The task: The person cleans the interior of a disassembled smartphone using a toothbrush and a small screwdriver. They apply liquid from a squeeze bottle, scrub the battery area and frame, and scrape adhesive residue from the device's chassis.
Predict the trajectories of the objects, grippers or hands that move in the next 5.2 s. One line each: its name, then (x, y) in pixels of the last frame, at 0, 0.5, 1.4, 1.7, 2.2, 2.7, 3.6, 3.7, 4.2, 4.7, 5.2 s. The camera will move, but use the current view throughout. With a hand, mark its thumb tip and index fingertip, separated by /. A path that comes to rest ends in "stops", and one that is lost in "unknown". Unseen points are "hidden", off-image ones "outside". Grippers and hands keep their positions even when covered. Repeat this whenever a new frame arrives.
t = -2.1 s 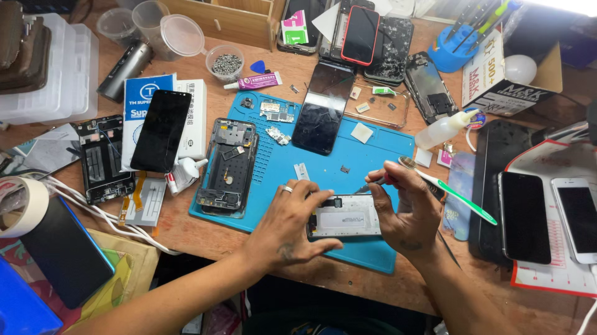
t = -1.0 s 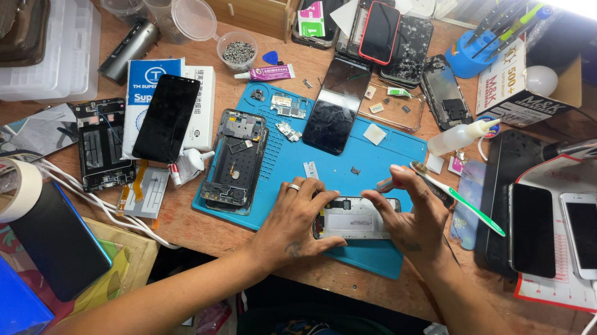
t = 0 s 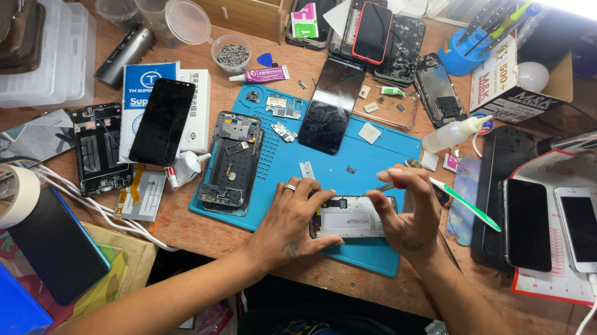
small precision screwdriver with red grip: (388, 186) (385, 189) (387, 183) (388, 185) (390, 191) (393, 188) (400, 182) (401, 181) (402, 181) (399, 181) (397, 187)
left hand: (342, 247)/(332, 195) (341, 247)/(331, 195) (342, 247)/(332, 195) (342, 249)/(332, 195) (339, 220)/(335, 200) (319, 179)/(314, 177) (335, 218)/(331, 184) (345, 253)/(337, 198) (333, 242)/(324, 191) stops
right hand: (375, 193)/(392, 171) (365, 199)/(385, 173) (375, 199)/(393, 172) (376, 193)/(397, 171) (388, 196)/(414, 172) (388, 194)/(417, 172) (394, 187)/(417, 166) (391, 184)/(408, 164) (391, 186)/(408, 164) (389, 187)/(406, 167) (378, 190)/(392, 172)

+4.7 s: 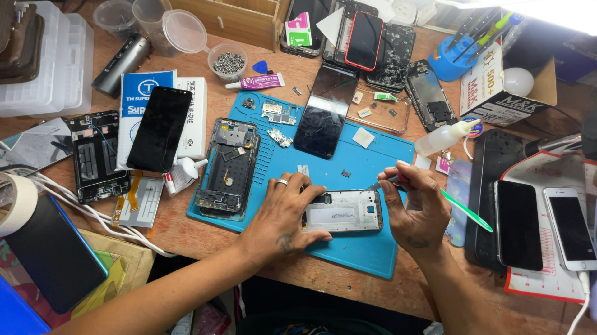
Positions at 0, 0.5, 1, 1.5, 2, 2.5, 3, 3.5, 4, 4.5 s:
small precision screwdriver with red grip: (392, 180) (390, 185) (389, 185) (388, 184) (386, 180) (391, 184) (390, 178) (383, 191) (379, 193) (384, 191)
left hand: (332, 245)/(321, 191) (331, 243)/(322, 192) (330, 243)/(320, 192) (331, 243)/(321, 190) (329, 244)/(321, 190) (332, 246)/(321, 192) (333, 248)/(322, 194) (337, 223)/(331, 203) (332, 212)/(328, 211) (219, 42)/(212, 43)
right hand: (382, 186)/(399, 165) (372, 188)/(385, 171) (372, 189)/(383, 171) (375, 189)/(380, 174) (378, 195)/(387, 169) (384, 184)/(396, 164) (383, 186)/(397, 163) (392, 191)/(409, 166) (386, 193)/(405, 169) (387, 194)/(409, 173)

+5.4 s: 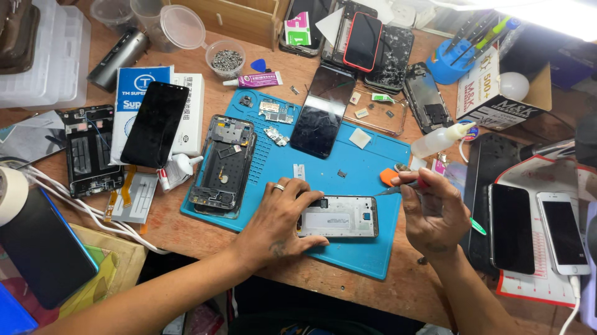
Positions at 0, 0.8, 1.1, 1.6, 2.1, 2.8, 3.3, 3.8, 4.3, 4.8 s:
right hand: (406, 191)/(421, 172) (386, 187)/(414, 169) (370, 190)/(404, 172) (387, 191)/(398, 166) (382, 199)/(393, 179) (390, 197)/(400, 176) (387, 196)/(400, 176) (393, 196)/(400, 175) (385, 198)/(402, 176) (389, 194)/(407, 169)

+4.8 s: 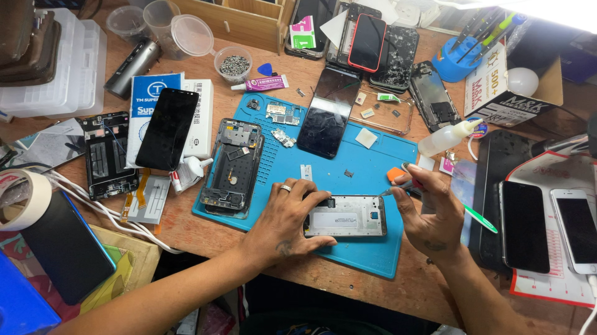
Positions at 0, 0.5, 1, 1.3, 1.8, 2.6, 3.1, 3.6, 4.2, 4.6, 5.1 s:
small precision screwdriver with red grip: (405, 186) (387, 201) (388, 200) (390, 201) (412, 191) (407, 189) (404, 190) (404, 190) (401, 189) (403, 189) (407, 190)
left hand: (335, 248)/(326, 195) (338, 228)/(334, 203) (282, 141)/(288, 144) (229, 56)/(227, 51) (313, 189)/(312, 168) (331, 242)/(324, 196) (331, 251)/(324, 197) stops
right hand: (393, 193)/(410, 167) (392, 207)/(417, 179) (393, 206)/(418, 181) (391, 209)/(417, 186) (405, 195)/(428, 174) (393, 194)/(409, 174) (388, 199)/(405, 178) (391, 197)/(402, 177) (392, 203)/(397, 182) (400, 200)/(409, 176) (398, 194)/(410, 174)

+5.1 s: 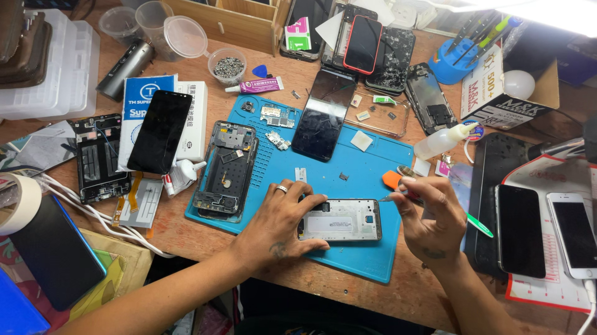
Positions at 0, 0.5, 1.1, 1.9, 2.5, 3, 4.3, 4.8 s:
small precision screwdriver with red grip: (403, 193) (403, 190) (382, 208) (388, 202) (390, 195) (375, 204) (366, 207) (363, 213)
left hand: (329, 253)/(321, 199) (328, 253)/(321, 200) (335, 232)/(331, 216) (219, 57)/(224, 53) (327, 250)/(319, 198) (326, 251)/(320, 201) stops
right hand: (394, 196)/(406, 177) (402, 193)/(415, 169) (395, 212)/(413, 185) (394, 206)/(415, 184) (390, 201)/(410, 176) (371, 210)/(386, 187) (357, 219)/(363, 199) (353, 222)/(356, 207)

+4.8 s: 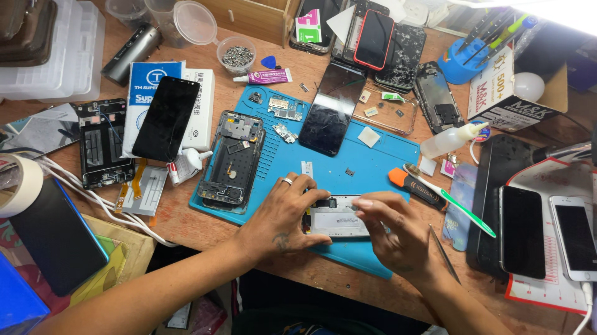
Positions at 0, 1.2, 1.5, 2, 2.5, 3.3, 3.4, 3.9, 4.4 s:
small precision screwdriver with red grip: (368, 207) (376, 202) (382, 199) (374, 206) (385, 203) (400, 198) (397, 198) (399, 198) (393, 196)
opened smartphone with white inner frame: (345, 217) (344, 217) (344, 217) (345, 217) (345, 220) (348, 217) (347, 218) (343, 205) (344, 205)
left hand: (330, 246)/(325, 197) (329, 247)/(324, 198) (330, 250)/(324, 197) (334, 223)/(329, 211) (260, 79)/(256, 83) (336, 252)/(332, 196) (336, 248)/(334, 196) (332, 233)/(324, 188) (333, 234)/(324, 188)
right hand: (357, 216)/(361, 200) (369, 214)/(383, 193) (385, 204)/(402, 180) (382, 210)/(400, 184) (390, 207)/(412, 183) (391, 201)/(407, 180) (390, 201)/(406, 180) (392, 203)/(409, 182) (382, 202)/(400, 181)

